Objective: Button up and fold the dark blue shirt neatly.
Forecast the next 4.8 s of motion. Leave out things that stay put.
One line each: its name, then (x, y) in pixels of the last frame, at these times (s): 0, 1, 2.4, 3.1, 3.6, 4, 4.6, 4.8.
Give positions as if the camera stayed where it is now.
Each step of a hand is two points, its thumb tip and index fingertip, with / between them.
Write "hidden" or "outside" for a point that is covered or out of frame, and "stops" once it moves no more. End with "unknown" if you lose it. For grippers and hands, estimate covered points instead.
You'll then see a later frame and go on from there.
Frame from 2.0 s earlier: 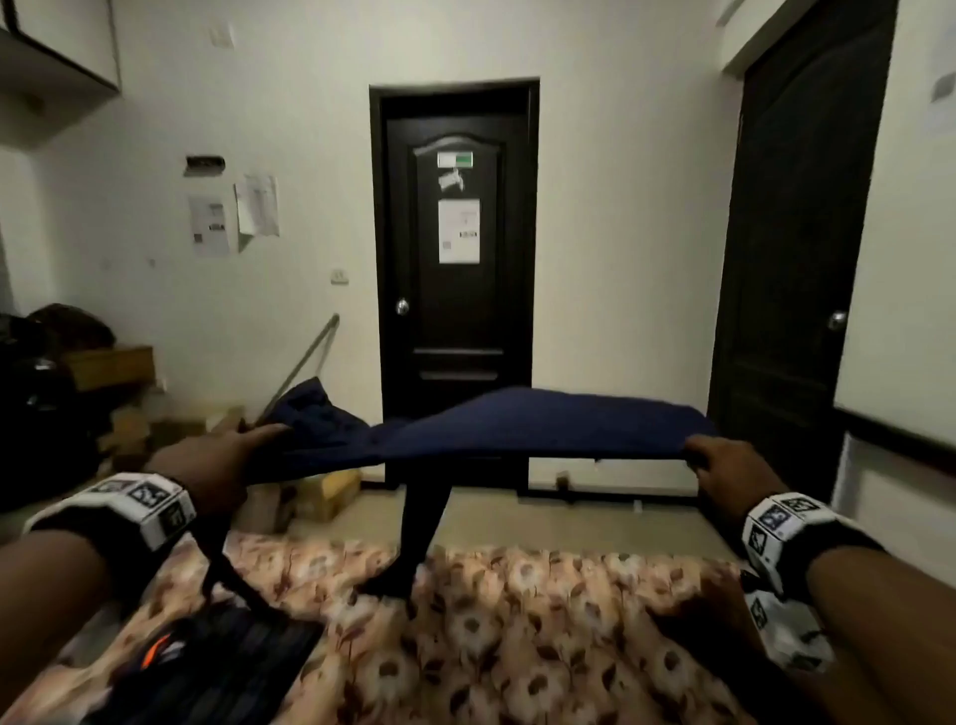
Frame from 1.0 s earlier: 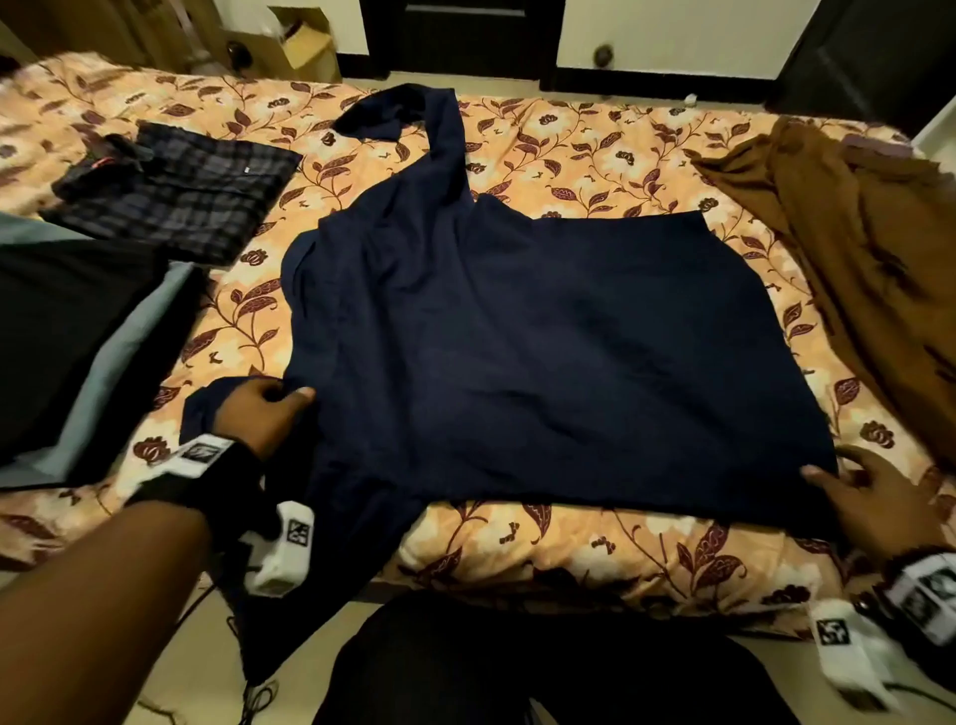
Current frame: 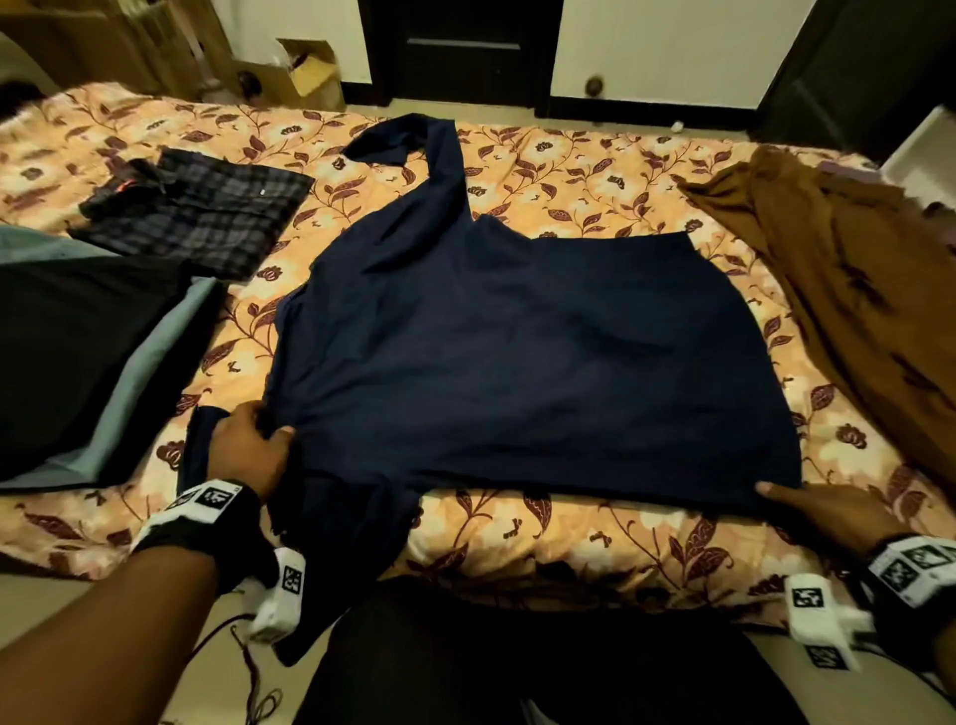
dark blue long-sleeved shirt: (515, 359) (524, 361) (492, 339) (497, 339) (495, 339) (501, 348) (506, 346) (499, 351)
left hand: (297, 429)/(269, 410) (436, 461)/(424, 403) (559, 354)/(524, 314) stops
right hand: (760, 487)/(782, 521) (584, 506)/(561, 440) (678, 358)/(673, 336) (695, 358)/(706, 338) (714, 356)/(719, 323) (779, 390)/(784, 388) (690, 352)/(685, 350) (742, 306)/(751, 270)

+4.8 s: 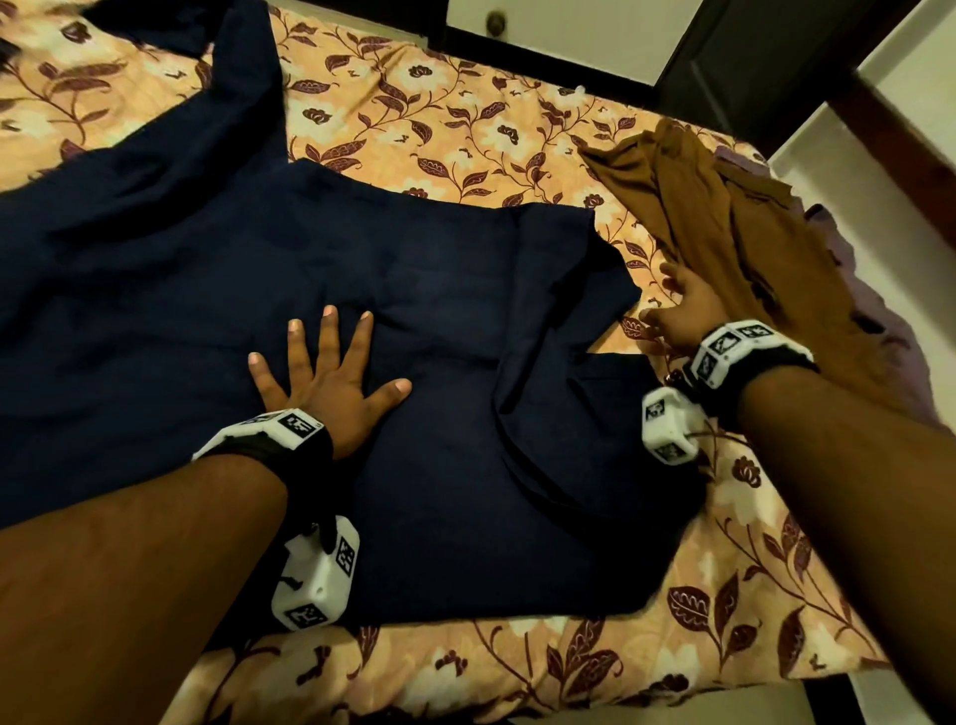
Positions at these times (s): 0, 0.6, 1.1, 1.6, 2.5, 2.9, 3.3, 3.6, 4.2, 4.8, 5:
dark blue long-sleeved shirt: (329, 362) (329, 362) (334, 361) (331, 363) (342, 392) (334, 393) (340, 398) (302, 387) (313, 389) (293, 386) (289, 395)
right hand: (639, 314)/(650, 269) (636, 282)/(658, 287) (636, 370)/(651, 358) (666, 362)/(679, 356) (664, 348)/(674, 351) (651, 357)/(666, 372) (648, 358)/(670, 372) (566, 489)/(593, 434) (594, 482)/(616, 454) (515, 497)/(556, 435) (488, 617)/(541, 524)

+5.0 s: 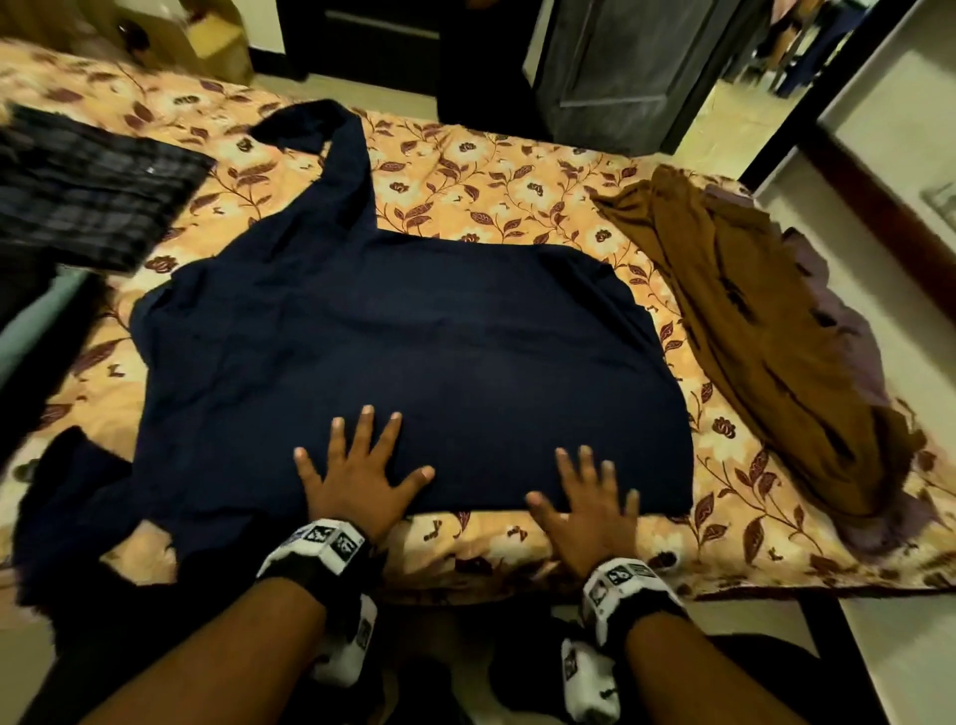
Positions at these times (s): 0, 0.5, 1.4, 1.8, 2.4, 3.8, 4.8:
dark blue long-sleeved shirt: (411, 366) (409, 357) (405, 357) (402, 357) (404, 352) (382, 339) (384, 342)
left hand: (427, 464)/(389, 409) (401, 416)/(377, 376) (361, 344)/(328, 307) (361, 356)/(331, 318) (359, 354)/(335, 304) (378, 376)/(373, 314) (323, 355)/(336, 332)
right hand: (538, 499)/(570, 455) (403, 431)/(409, 390) (591, 350)/(612, 343) (600, 270)/(615, 296) (606, 240)/(614, 245) (410, 314)/(391, 286) (318, 252)/(316, 221)

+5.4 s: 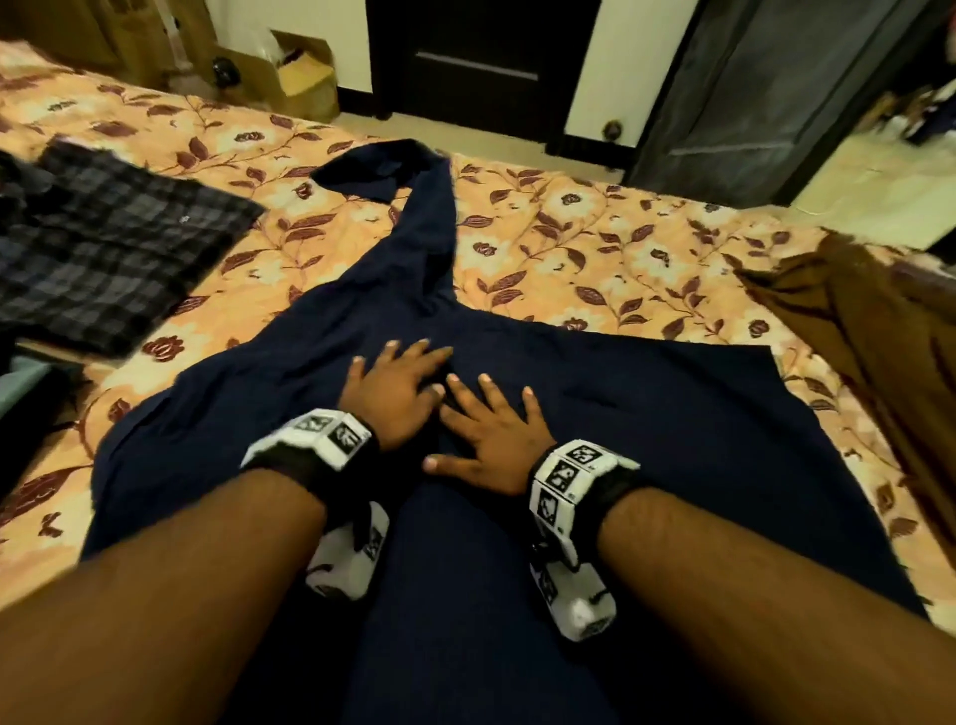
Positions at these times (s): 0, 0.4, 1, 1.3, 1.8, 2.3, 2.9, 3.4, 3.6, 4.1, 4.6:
dark blue long-sleeved shirt: (471, 486) (511, 473) (509, 515) (514, 537) (530, 569) (534, 543) (508, 510) (510, 502) (528, 532) (546, 578) (480, 568)
left hand: (435, 382)/(441, 340) (540, 373)/(528, 329) (523, 525)/(487, 442) (523, 625)/(468, 512) outside/(565, 654) (545, 554)/(535, 475) (480, 426)/(479, 381) (486, 402)/(468, 351) (389, 464)/(347, 392) outside/(244, 611) (378, 624)/(375, 545)
right hand: (436, 455)/(438, 392) (736, 400)/(748, 360) (724, 524)/(757, 472) (753, 629)/(771, 554) outside/(658, 660) (543, 583)/(566, 507) (600, 468)/(620, 416) (599, 433)/(621, 379) (771, 517)/(813, 470) outside/(855, 700) (434, 699)/(449, 574)

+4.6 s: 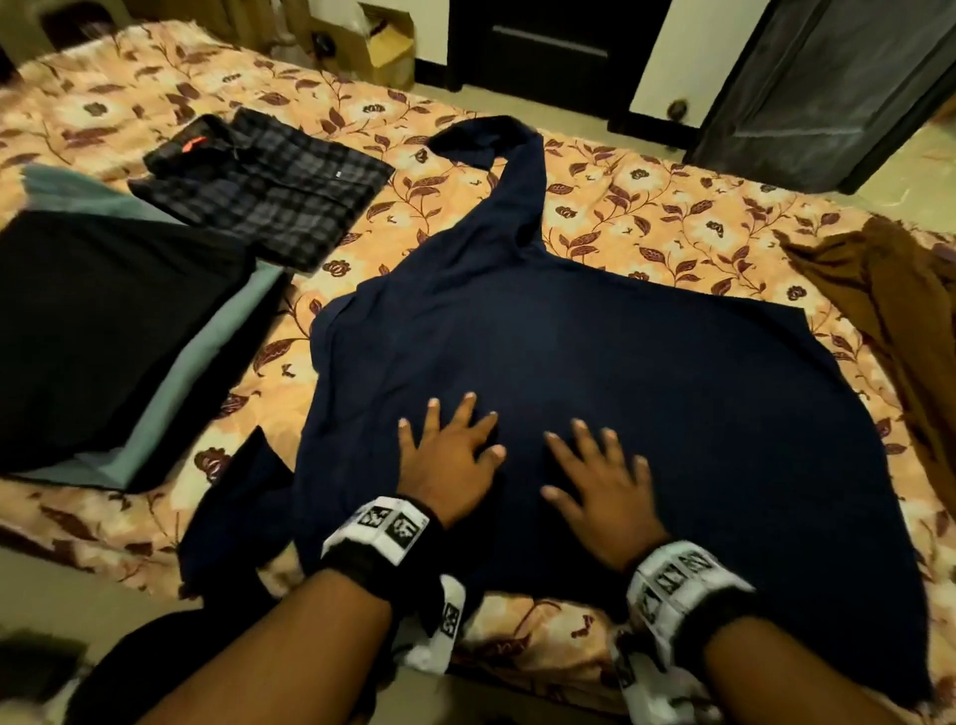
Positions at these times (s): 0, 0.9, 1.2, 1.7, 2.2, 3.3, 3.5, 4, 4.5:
dark blue long-sleeved shirt: (568, 419) (612, 426) (610, 428) (613, 440) (622, 378) (578, 376) (543, 352) (547, 359) (565, 355)
left hand: (499, 446)/(492, 405) (513, 627)/(484, 510) (384, 526)/(330, 507) (331, 536)/(327, 546) (395, 331)/(400, 347) (430, 405)/(425, 430) (357, 405)/(340, 375) (326, 397)/(311, 399) (331, 399)/(319, 409)
right hand: (540, 482)/(542, 428) (783, 623)/(810, 575) (910, 665)/(931, 668) (906, 674)/(917, 692) (925, 484)/(930, 492) (526, 557)/(519, 496) (584, 365)/(573, 338) (477, 430)/(482, 395) (466, 454)/(493, 389)

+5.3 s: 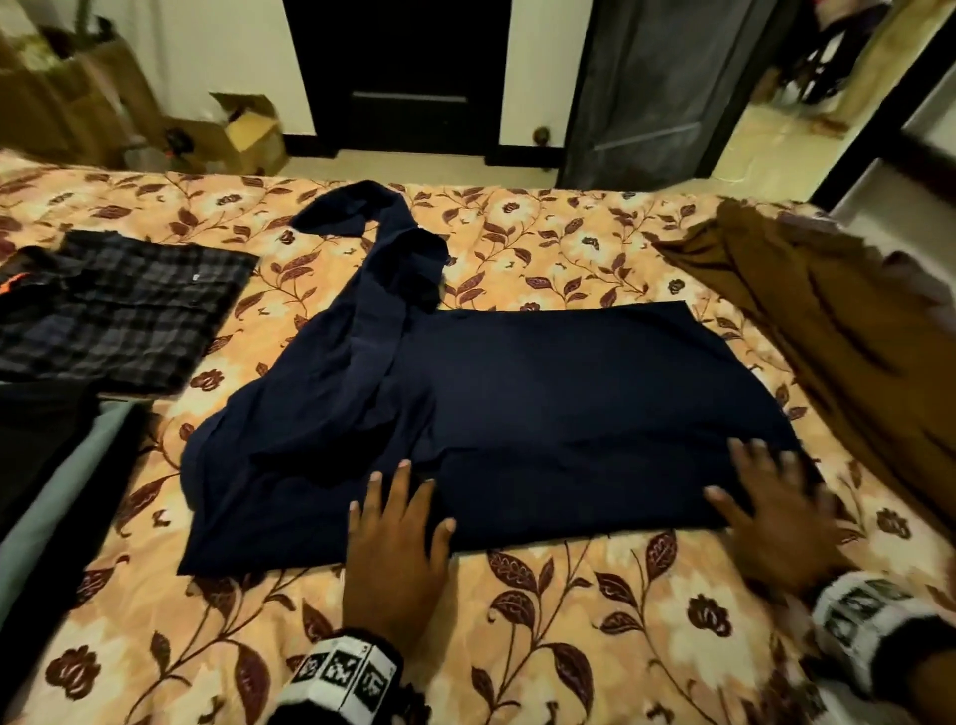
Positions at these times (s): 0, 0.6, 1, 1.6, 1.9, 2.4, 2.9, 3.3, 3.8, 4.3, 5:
dark blue long-sleeved shirt: (493, 419) (510, 418) (510, 420) (506, 416) (500, 423) (495, 421) (490, 429) (473, 413) (477, 421) (482, 430) (488, 431)
left hand: (450, 523)/(436, 494) (453, 526)/(448, 474) (662, 488)/(645, 443) (347, 546)/(323, 493) (406, 531)/(393, 472) (386, 524)/(352, 470) (272, 499)/(242, 484) (283, 500)/(248, 498) (279, 504)/(253, 500) (262, 521)/(243, 516) (231, 555)/(226, 546)
right hand: (713, 480)/(752, 436) (711, 473)/(730, 430) (650, 500)/(657, 444) (640, 501)/(661, 443) (403, 576)/(406, 497) (710, 488)/(713, 439) (429, 332)/(403, 319) (404, 311)/(403, 302) (572, 273)/(558, 267) (632, 235)/(640, 220) (789, 474)/(760, 425)

